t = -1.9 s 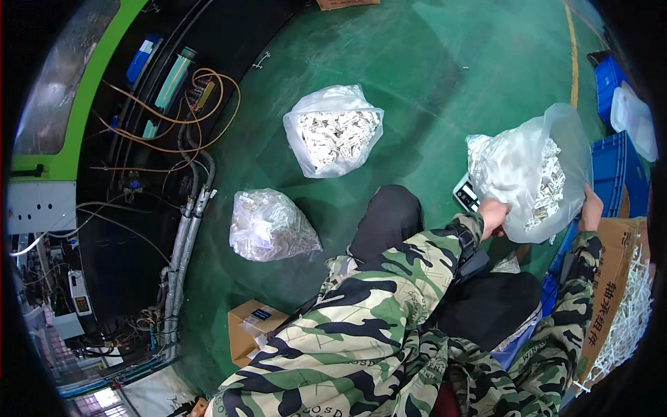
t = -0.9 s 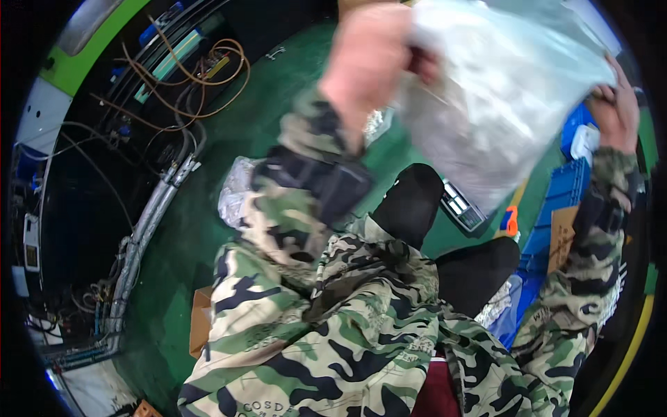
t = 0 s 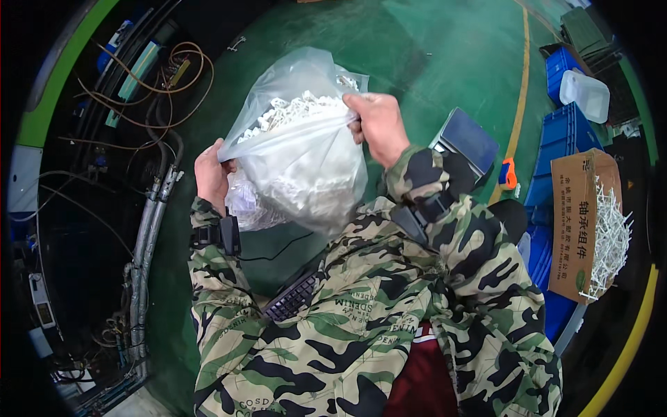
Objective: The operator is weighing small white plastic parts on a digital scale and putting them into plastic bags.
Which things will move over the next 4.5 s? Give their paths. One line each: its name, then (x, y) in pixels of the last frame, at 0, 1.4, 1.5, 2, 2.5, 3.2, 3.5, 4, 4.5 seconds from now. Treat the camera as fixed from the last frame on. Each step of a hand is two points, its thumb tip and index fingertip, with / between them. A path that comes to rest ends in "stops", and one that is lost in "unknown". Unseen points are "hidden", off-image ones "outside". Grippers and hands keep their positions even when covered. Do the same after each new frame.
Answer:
clear plastic bag of white parts: (297, 141) (377, 237) stops
clear plastic bag of white parts: (352, 83) (352, 83) (352, 83) (330, 84) (348, 74) (491, 86) (499, 117) (496, 123) (491, 125)
left hand: (220, 140)/(229, 149) (264, 206)/(258, 209) (269, 158)/(261, 160) (297, 133)/(291, 142) (296, 95)/(300, 107) (456, 36)/(454, 44) (485, 66)/(482, 73) (492, 71)/(492, 77) (475, 108)/(466, 110)
right hand: (346, 96)/(347, 113) (342, 162)/(351, 158) (357, 117)/(368, 119) (359, 104)/(367, 116) (375, 82)/(374, 89) (551, 101)/(545, 108) (542, 125)/(536, 129) (552, 140)/(546, 140) (557, 147)/(544, 146)

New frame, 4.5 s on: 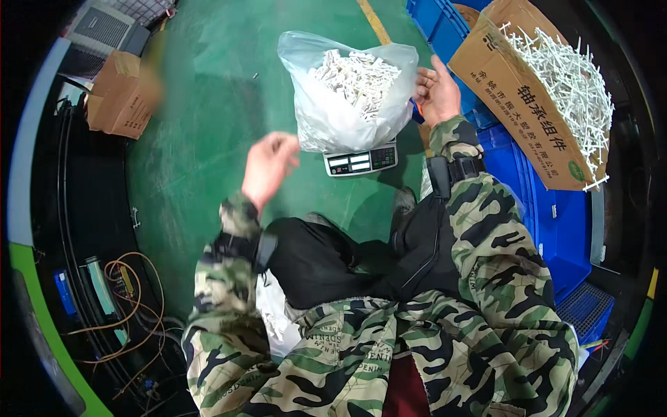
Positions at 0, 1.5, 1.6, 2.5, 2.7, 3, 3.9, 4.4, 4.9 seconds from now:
handful of white plastic parts: hidden hidden hidden hidden (463, 208) (481, 192) (500, 206) (506, 211) (493, 149)
right hand: (430, 57)/(416, 69) (453, 208)/(464, 194) (454, 208)/(464, 194) (452, 215)/(459, 205) (462, 215)/(467, 206) (479, 201)/(487, 181) (490, 214)/(490, 203) (499, 214)/(495, 204) (495, 157)/(486, 141)

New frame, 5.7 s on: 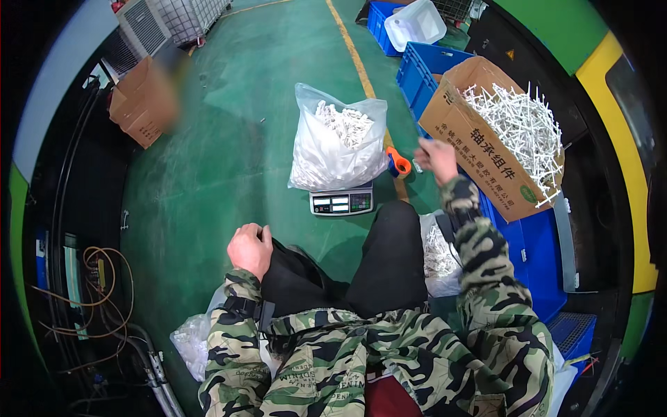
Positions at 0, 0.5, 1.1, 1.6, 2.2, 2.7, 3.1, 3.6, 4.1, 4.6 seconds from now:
small bunch of white plastic parts: hidden hidden hidden hidden (449, 254) (388, 111) hidden hidden hidden hidden
right hand: (420, 143)/(419, 151) (441, 260)/(452, 254) (440, 260)/(446, 254) (441, 264)/(445, 259) (448, 258)/(452, 258) (403, 134)/(410, 128) (390, 188)/(390, 188) (445, 252)/(451, 251) (440, 266)/(449, 262) (442, 268)/(447, 258)

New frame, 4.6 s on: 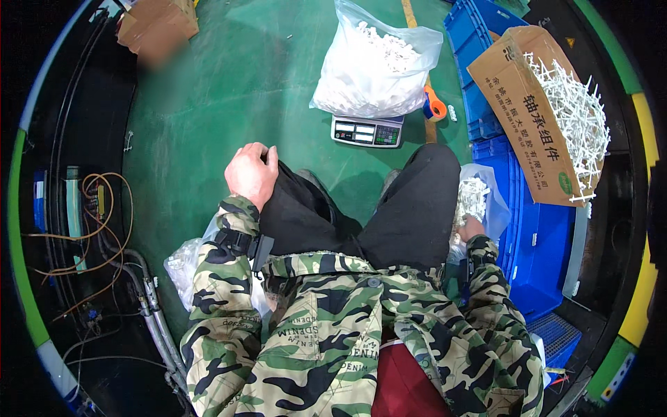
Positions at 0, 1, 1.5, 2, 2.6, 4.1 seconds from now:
white plastic strip part: hidden (485, 193) (457, 20) (420, 116) (451, 127) hidden
white plastic strip part: hidden (481, 204) (422, 32) hidden hidden hidden
right hand: (458, 227)/(465, 218) (494, 201)/(495, 190) (469, 35)/(474, 27) (431, 122)/(430, 113) (462, 140)/(460, 131) (469, 60)/(472, 66)

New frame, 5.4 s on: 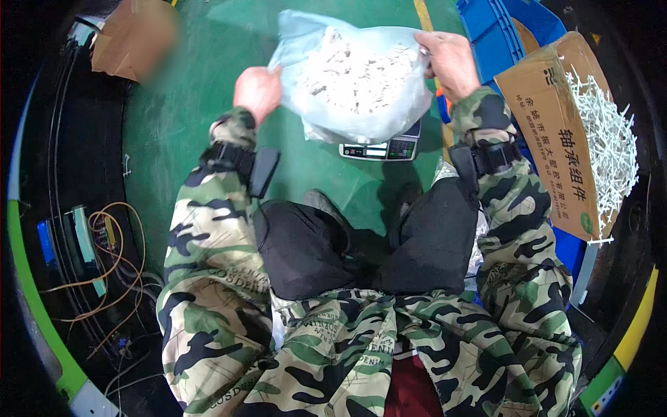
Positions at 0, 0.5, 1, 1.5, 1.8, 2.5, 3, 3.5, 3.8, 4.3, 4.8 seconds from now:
clear plastic bag of white parts: (352, 81) (225, 154) (216, 168) (212, 198) (210, 214) stops
clear plastic bag of white parts: (476, 245) (476, 245) (476, 245) (470, 223) (471, 225) (478, 227) (504, 200) (425, 97) (401, 84) (393, 93) (393, 93)
left hand: (276, 79)/(275, 81) (200, 197)/(197, 199) (187, 213)/(194, 223) (193, 247)/(191, 251) (222, 153)/(230, 158) (447, 207)/(441, 203) (460, 160)/(452, 182) (368, 97)/(366, 119) (344, 87)/(346, 107) (331, 181)/(314, 184) (316, 185)/(301, 193)
right hand: (415, 34)/(411, 46) (265, 122)/(278, 137) (508, 183)/(509, 190) (489, 267)/(496, 273) (495, 256)/(487, 260) (501, 251)/(494, 260) (557, 195)/(550, 208) (483, 77)/(482, 92) (466, 108)/(460, 127) (433, 172)/(437, 179) (439, 184)/(447, 188)

